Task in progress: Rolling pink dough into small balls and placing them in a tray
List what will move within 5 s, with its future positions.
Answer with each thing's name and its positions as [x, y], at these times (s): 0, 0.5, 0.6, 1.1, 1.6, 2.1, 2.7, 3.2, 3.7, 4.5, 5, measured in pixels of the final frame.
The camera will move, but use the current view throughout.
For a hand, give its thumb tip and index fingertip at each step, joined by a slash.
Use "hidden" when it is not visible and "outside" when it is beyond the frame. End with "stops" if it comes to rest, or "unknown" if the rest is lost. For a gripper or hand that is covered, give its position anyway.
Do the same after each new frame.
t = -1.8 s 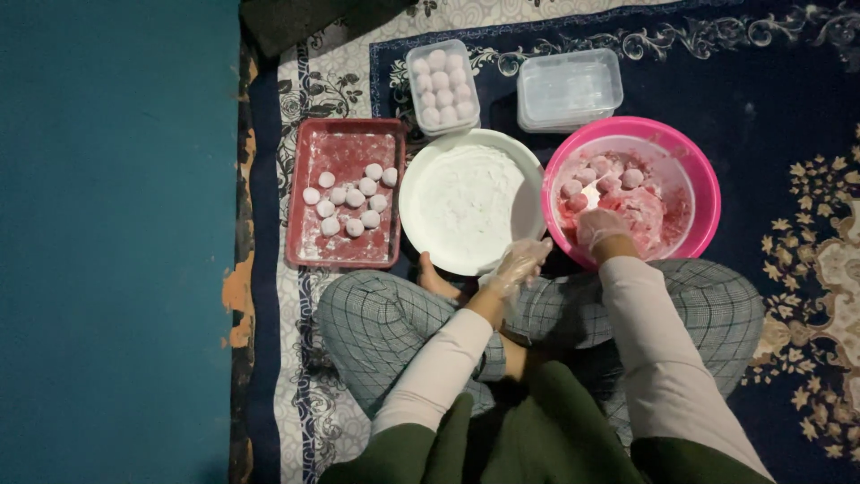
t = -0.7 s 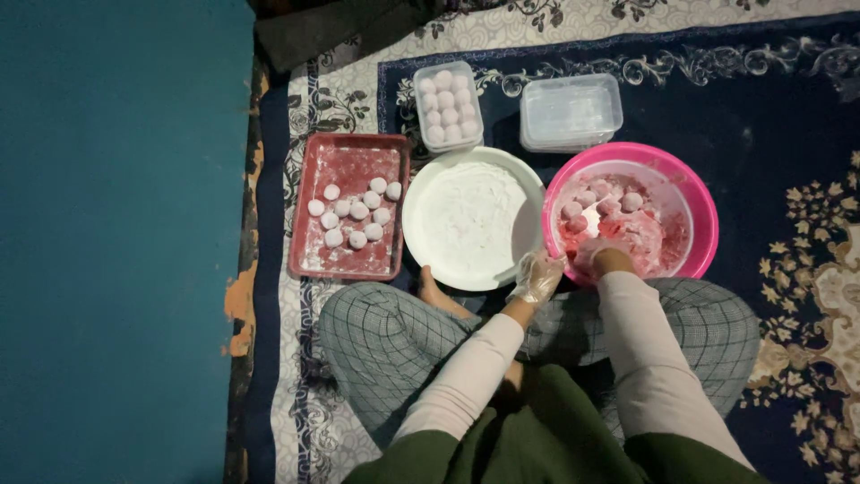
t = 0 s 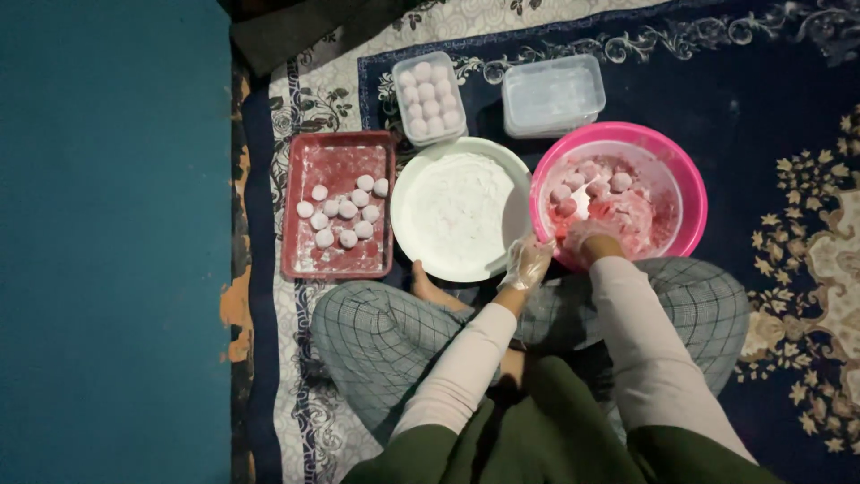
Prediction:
small piece of pink dough: hidden hidden hidden [573, 221] [508, 233] [509, 236] [486, 231] [494, 237] [497, 236] [478, 239] [493, 228]
left hand: [549, 241]/[547, 245] [547, 242]/[545, 244] [547, 243]/[545, 245] [543, 241]/[538, 243] [478, 213]/[508, 215] [516, 224]/[512, 223] [482, 215]/[486, 211] [483, 208]/[490, 236] [500, 226]/[494, 218] [450, 207]/[473, 241] [483, 212]/[495, 193]
right hand: [565, 246]/[574, 251] [566, 247]/[576, 257] [568, 256]/[576, 261] [562, 217]/[566, 221] [519, 234]/[517, 225] [509, 248]/[514, 245] [522, 244]/[525, 229] [573, 220]/[572, 218] [586, 221]/[578, 205] [582, 220]/[575, 207] [590, 222]/[584, 213]

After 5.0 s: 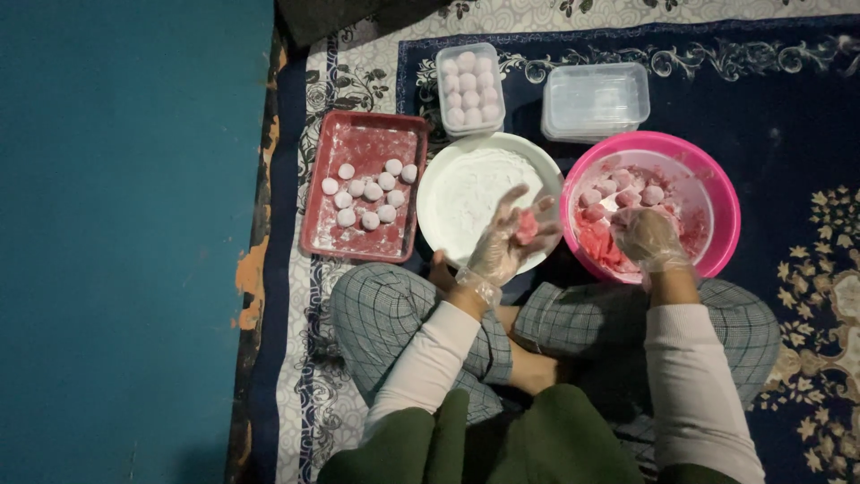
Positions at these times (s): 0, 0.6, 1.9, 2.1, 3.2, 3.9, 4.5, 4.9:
small piece of pink dough: [525, 226] [503, 239] [534, 229] [536, 230] [543, 232] [548, 236] stops
left hand: [518, 208]/[531, 191] [475, 200]/[503, 244] [497, 199]/[544, 199] [526, 211]/[548, 203] [556, 236]/[549, 220] [561, 244]/[551, 233] [549, 238]/[547, 232] [550, 231]/[555, 216]
right hand: [614, 233]/[609, 223] [612, 236]/[615, 223] [606, 231]/[625, 230] [606, 231]/[622, 226] [547, 245]/[549, 223] [564, 224]/[565, 219] [614, 237]/[618, 229] [620, 228]/[626, 222]

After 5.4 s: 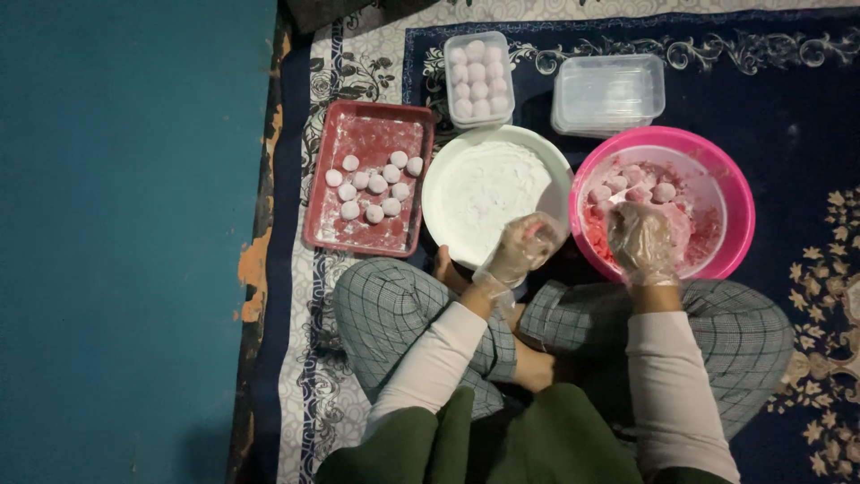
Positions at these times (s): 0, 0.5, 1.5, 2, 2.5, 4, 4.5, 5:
small piece of pink dough: [540, 235] [550, 224] [539, 237] [530, 246] [537, 242] [533, 249] [547, 244] [556, 250]
left hand: [555, 239]/[556, 231] [534, 207]/[562, 198] [534, 238]/[527, 228] [540, 243]/[538, 261] [544, 254]/[539, 268] [538, 258]/[526, 235] [551, 261]/[545, 251] [550, 261]/[553, 276]
right hand: [610, 222]/[612, 208] [559, 233]/[561, 210] [531, 238]/[533, 250] [529, 235]/[525, 239] [540, 204]/[529, 207] [519, 257]/[519, 255] [552, 223]/[555, 242] [555, 215]/[557, 223]

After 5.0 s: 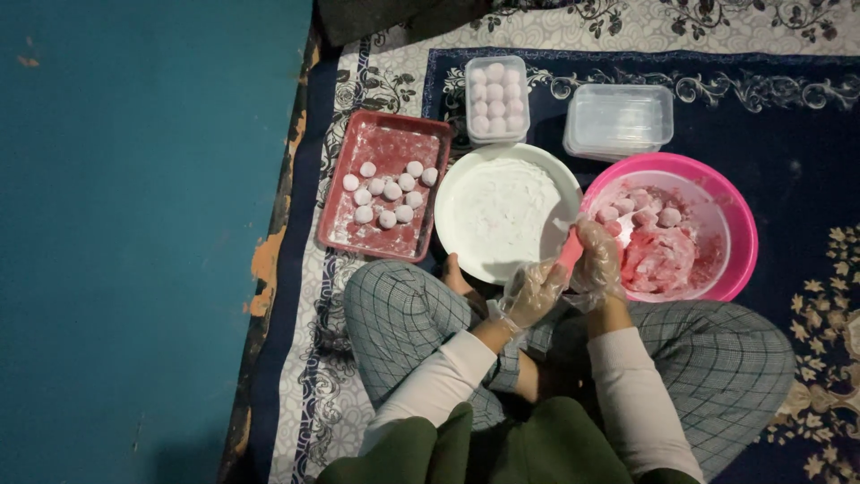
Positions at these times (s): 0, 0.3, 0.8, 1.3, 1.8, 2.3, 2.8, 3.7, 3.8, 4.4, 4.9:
small piece of pink dough: [570, 250] [561, 247] [546, 239] [557, 244] [554, 253] [570, 252] [562, 249] [560, 244] [560, 242] [564, 248] [576, 250]
left hand: [564, 260]/[565, 276] [550, 248]/[558, 275] [547, 229]/[558, 263] [561, 248]/[558, 268] [569, 262]/[562, 260] [572, 273]/[564, 280] [552, 245]/[564, 275] [558, 253]/[560, 259] [553, 246]/[557, 254] [554, 258]/[557, 246] [574, 257]/[562, 282]
right hand: [570, 216]/[572, 224] [566, 217]/[571, 224] [562, 243]/[555, 230] [564, 230]/[546, 259] [555, 247]/[550, 252] [562, 226]/[557, 225] [568, 228]/[574, 234] [550, 252]/[553, 229] [553, 250]/[554, 233] [552, 249]/[553, 254] [582, 215]/[574, 236]

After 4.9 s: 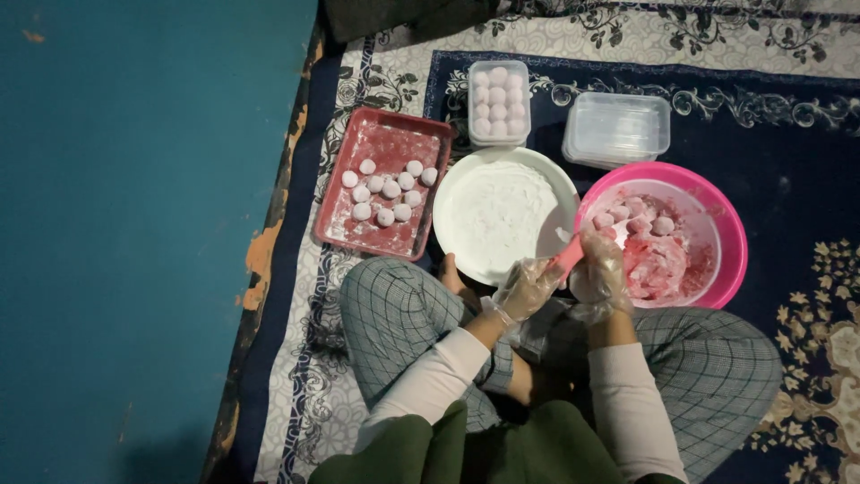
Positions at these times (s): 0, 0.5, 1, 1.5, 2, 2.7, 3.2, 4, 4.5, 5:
small piece of pink dough: [570, 254] [556, 253] [542, 244] [556, 249] [559, 260] [572, 261] [554, 243] [557, 251] [557, 263] [564, 258]
left hand: [567, 261]/[555, 286] [547, 243]/[558, 267] [544, 232]/[557, 273] [549, 267]/[549, 265] [566, 276]/[567, 272] [560, 289]/[564, 274] [541, 263]/[535, 252] [555, 264]/[557, 269] [561, 273]/[564, 277] [567, 277]/[564, 287]
right hand: [578, 219]/[569, 240] [565, 230]/[573, 241] [554, 259]/[546, 238] [536, 250]/[534, 247] [563, 242]/[558, 250] [576, 226]/[573, 226] [562, 250]/[563, 235] [532, 261]/[532, 255] [562, 245]/[559, 263] [570, 225]/[565, 229]

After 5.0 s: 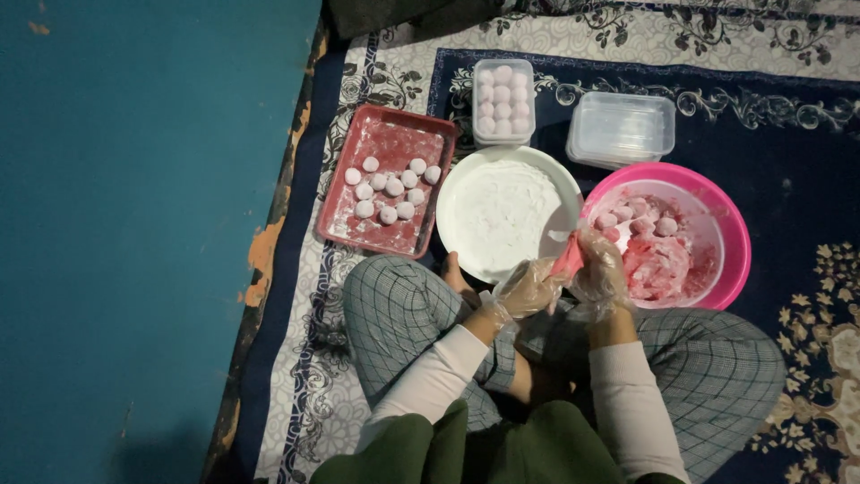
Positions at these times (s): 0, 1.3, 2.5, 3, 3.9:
small piece of pink dough: [568, 258] [545, 246] [562, 255] [573, 258] [539, 242]
left hand: [570, 277]/[568, 287] [557, 241]/[554, 266] [558, 270]/[567, 257] [574, 272]/[569, 277] [535, 235]/[558, 249]
right hand: [574, 225]/[570, 229] [577, 243]/[572, 254] [588, 260]/[565, 244] [578, 227]/[572, 232] [570, 246]/[559, 248]

